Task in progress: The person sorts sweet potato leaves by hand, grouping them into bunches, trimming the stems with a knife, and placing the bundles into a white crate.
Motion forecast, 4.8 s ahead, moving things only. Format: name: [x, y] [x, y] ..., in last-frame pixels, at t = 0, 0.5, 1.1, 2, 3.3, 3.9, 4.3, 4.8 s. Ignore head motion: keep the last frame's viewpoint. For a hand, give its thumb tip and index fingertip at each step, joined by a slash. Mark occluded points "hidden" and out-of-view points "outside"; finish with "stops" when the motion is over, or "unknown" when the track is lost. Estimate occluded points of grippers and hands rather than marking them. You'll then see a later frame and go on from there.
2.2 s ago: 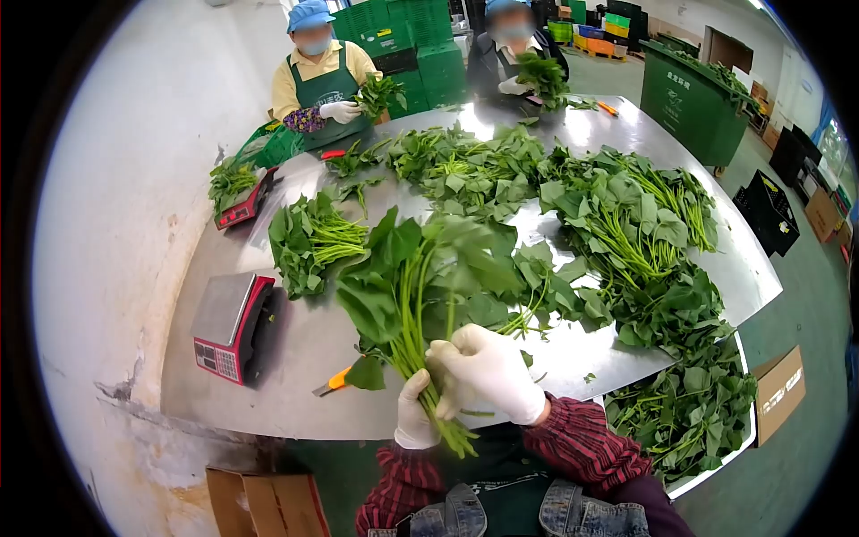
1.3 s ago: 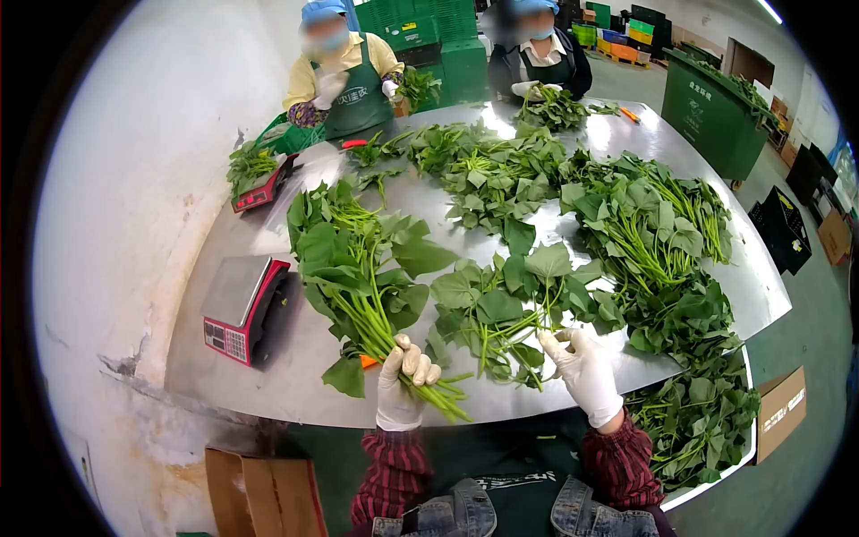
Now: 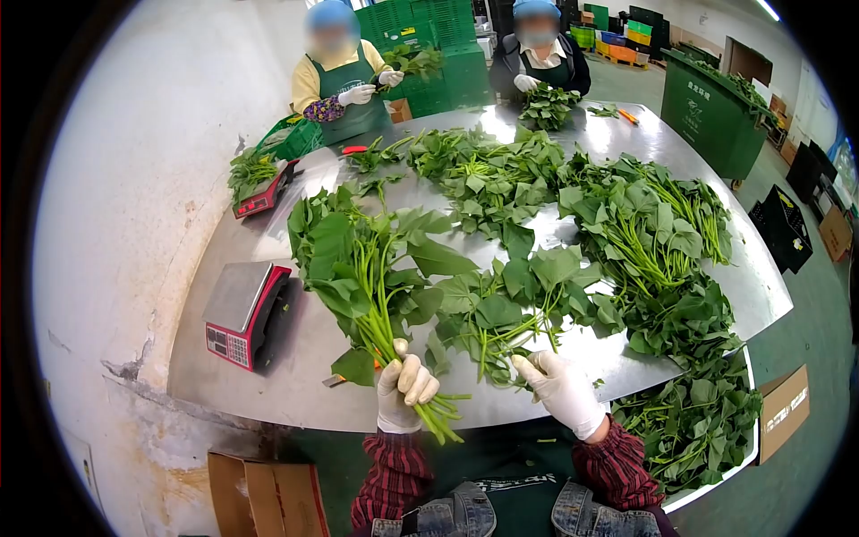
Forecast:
bundle of sweet potato leaves: [368, 289] [348, 277] [346, 286] [455, 344] [363, 252] [446, 266] [396, 294] [263, 363]
left hand: [393, 362]/[399, 348] [307, 300]/[308, 285] [289, 278]/[291, 263] [396, 309]/[395, 301] [418, 274]/[422, 272] [499, 313]/[504, 296] [462, 351]/[486, 322] [230, 311]/[236, 312]
right hand: [518, 366]/[527, 372] [533, 369]/[543, 377] [532, 377]/[545, 388] [482, 300]/[483, 298] [515, 322]/[543, 267] [494, 334]/[499, 306] [478, 366]/[481, 356] [389, 344]/[393, 339]

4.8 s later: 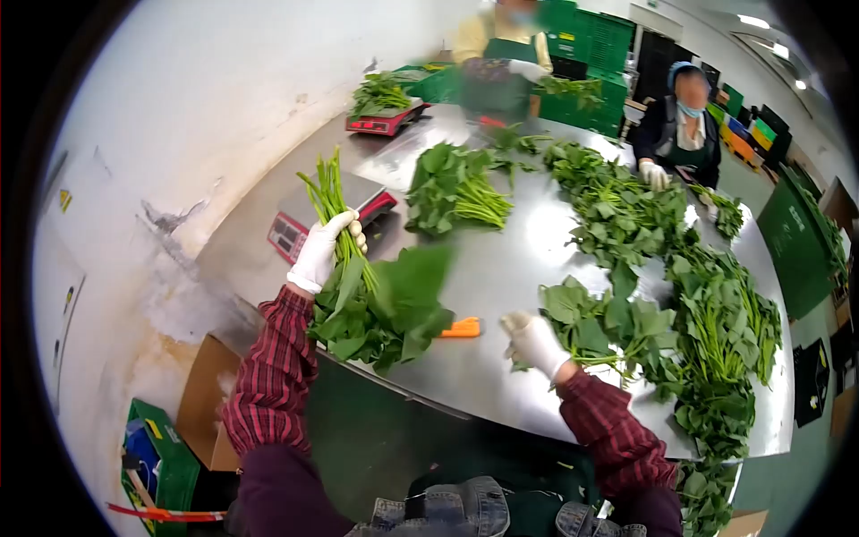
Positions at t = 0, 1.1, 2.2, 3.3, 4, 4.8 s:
bundle of sweet potato leaves: [365, 285] [623, 487] [651, 499] [574, 325] [455, 268] [463, 186]
orange utility knife: [456, 329] [691, 511] [681, 527] [632, 483] [573, 338] [571, 374]
small heap of loose leaves: [597, 326] [597, 326] [597, 326] [597, 326] [619, 322] [653, 317]
left hand: [356, 215]/[360, 219] [657, 475]/[660, 472] [678, 483]/[688, 471] [552, 285]/[571, 280] [408, 214]/[411, 213] [487, 227]/[510, 194]
right hand: [500, 323]/[501, 319] [676, 501]/[686, 498] [671, 523]/[670, 526] [620, 479]/[627, 485] [571, 337]/[573, 348] [564, 377]/[577, 383]

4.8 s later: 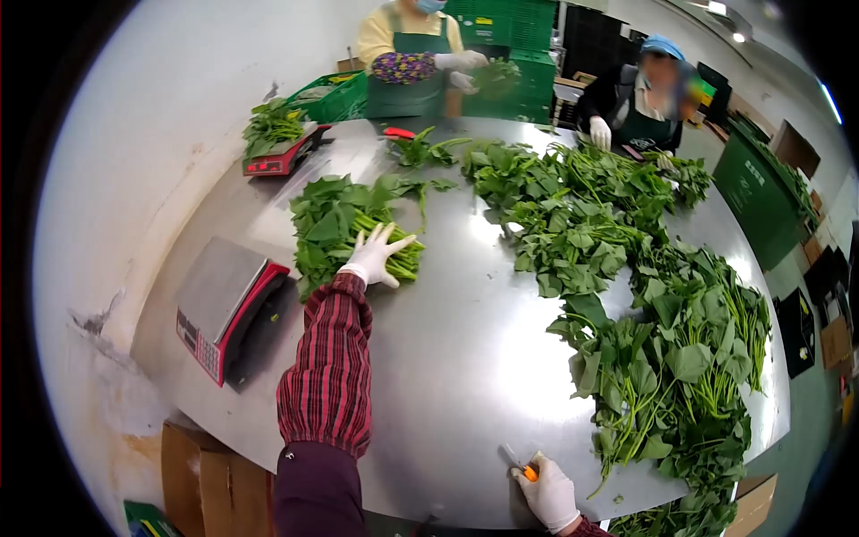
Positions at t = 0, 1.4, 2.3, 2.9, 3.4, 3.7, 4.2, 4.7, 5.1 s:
orange utility knife: [523, 467] [325, 408] stops
small heap of loose leaves: [624, 376] [613, 370] [595, 355] [595, 355] [595, 355] [595, 355] [595, 355] hidden hidden
large leafy bunch of sweet potato greens: [705, 443] [705, 443] [705, 443] [705, 443] [691, 444] [700, 477] [701, 511] [626, 445] [649, 414]
left hand: [394, 286]/[415, 237] [621, 413]/[620, 366] outside [663, 524]/[688, 514] [678, 501]/[715, 481] [665, 529]/[700, 522] [695, 536]/[715, 534] [553, 478]/[574, 447] [619, 457]/[610, 409]
right hand: [515, 470]/[533, 471] [661, 401]/[660, 389] outside [726, 503]/[724, 507] [700, 457]/[704, 448] [708, 512]/[707, 504] outside [689, 459]/[697, 450] [679, 391]/[691, 393]

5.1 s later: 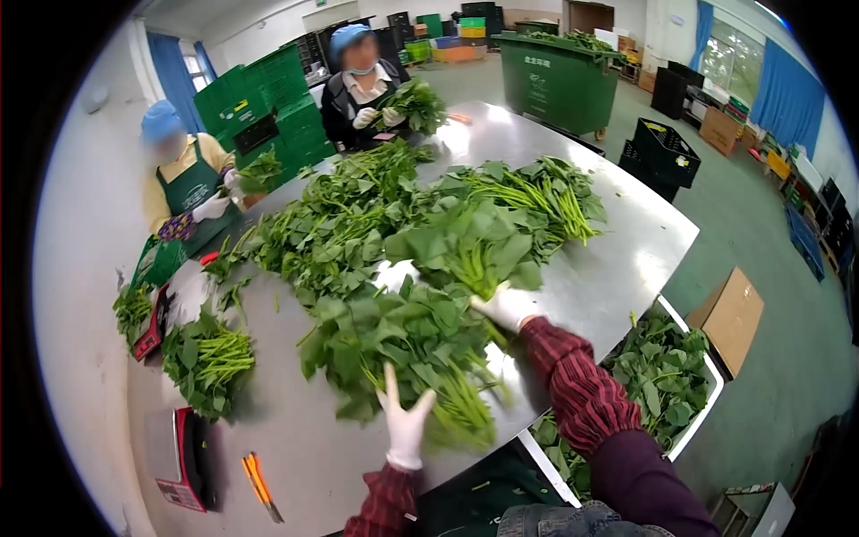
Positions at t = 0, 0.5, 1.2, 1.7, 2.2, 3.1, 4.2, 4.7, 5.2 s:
long-stemmed bunch of sweet potato greens: [472, 255] [453, 319] stops
bunch of sweet potato greens: [564, 197] [560, 192] [552, 141] [596, 250] [584, 276] stops
bunch of sweet potato greens: [499, 191] [499, 191] [515, 207] [558, 248] [542, 286] stops
leafy sweet potato sprig: hidden hidden hidden hidden hidden [553, 111] [413, 374] [506, 372] [517, 374]
left hand: [431, 395]/[387, 364] [363, 314]/[354, 287] [483, 230]/[507, 200] [521, 267]/[555, 269] [492, 412]/[500, 375] [457, 409]/[429, 383] [461, 427]/[466, 426] [495, 432]/[499, 441] [494, 440]/[498, 439]
right hand: [476, 303]/[506, 292] [557, 225]/[596, 210] [570, 194]/[574, 195] [608, 307]/[605, 300] [635, 271]/[647, 262] [605, 205]/[608, 210] [602, 408]/[607, 417] [503, 419]/[504, 436] [522, 413]/[508, 420]

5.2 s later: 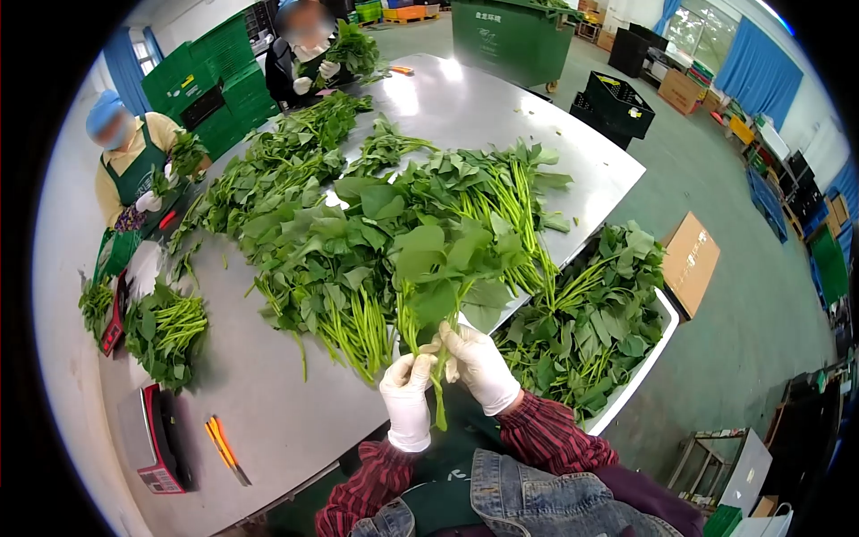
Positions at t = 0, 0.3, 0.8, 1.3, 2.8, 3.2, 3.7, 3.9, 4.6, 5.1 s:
handful of sweet potato stems: [600, 271] [600, 271] [600, 271] [616, 265] [366, 236] stops
handful of sweet potato stems: hidden hidden hidden hidden [613, 264] [624, 250] [505, 158] [458, 210] [458, 210] hidden
branched sweet potato sprig: hidden hidden hidden hidden hidden hidden hidden hidden [474, 227] [537, 172]
left hand: [427, 360]/[432, 360] [442, 367]/[443, 364] [503, 408]/[507, 397] [481, 403]/[484, 394] [381, 353]/[386, 336] [376, 375]/[377, 363] [386, 385]/[388, 374] [381, 392]/[383, 381] [491, 368]/[500, 356] [481, 413]/[470, 407]
right hand: [450, 327]/[438, 337] [468, 333]/[457, 341] [578, 359]/[582, 357] [572, 280]/[588, 296] [576, 287]/[591, 295] [609, 284]/[613, 284] [505, 221]/[514, 211] [523, 210]/[532, 226] [475, 252]/[491, 268] [567, 249]/[576, 259]

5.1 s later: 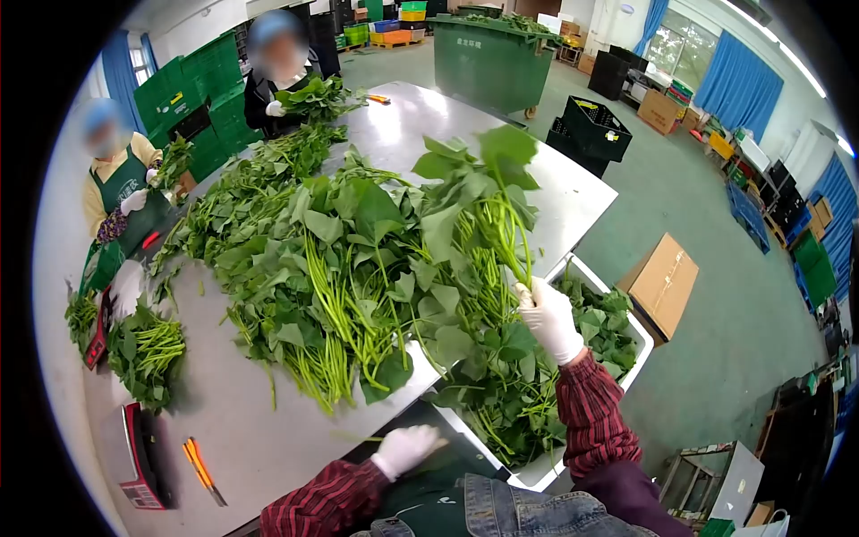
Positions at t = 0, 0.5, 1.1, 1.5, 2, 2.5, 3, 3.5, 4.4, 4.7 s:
branched sweet potato sprig: [490, 208] [425, 223] [351, 198] [396, 102] [303, 215] [297, 334] [252, 329] [247, 319] [184, 419] [195, 406]
small clump of sweet potato greens: hidden hidden hidden hidden hidden hidden [586, 355] [586, 357] [338, 271] [316, 220]
left hand: [445, 444]/[433, 438] [461, 311]/[472, 282] [391, 285]/[393, 261] [337, 290]/[347, 279] [350, 344]/[356, 328] [413, 373]/[415, 370] [322, 367]/[322, 354] [294, 370]/[292, 348] [238, 415]/[263, 417] [249, 401]/[253, 383]
right hand: [521, 285]/[531, 294] [484, 287]/[493, 286] [424, 241]/[443, 253] [470, 225]/[456, 244] [412, 309]/[396, 336] [467, 367]/[451, 376] [481, 372]/[515, 350] [572, 392]/[576, 394] [398, 271]/[400, 274] [382, 226]/[404, 229]

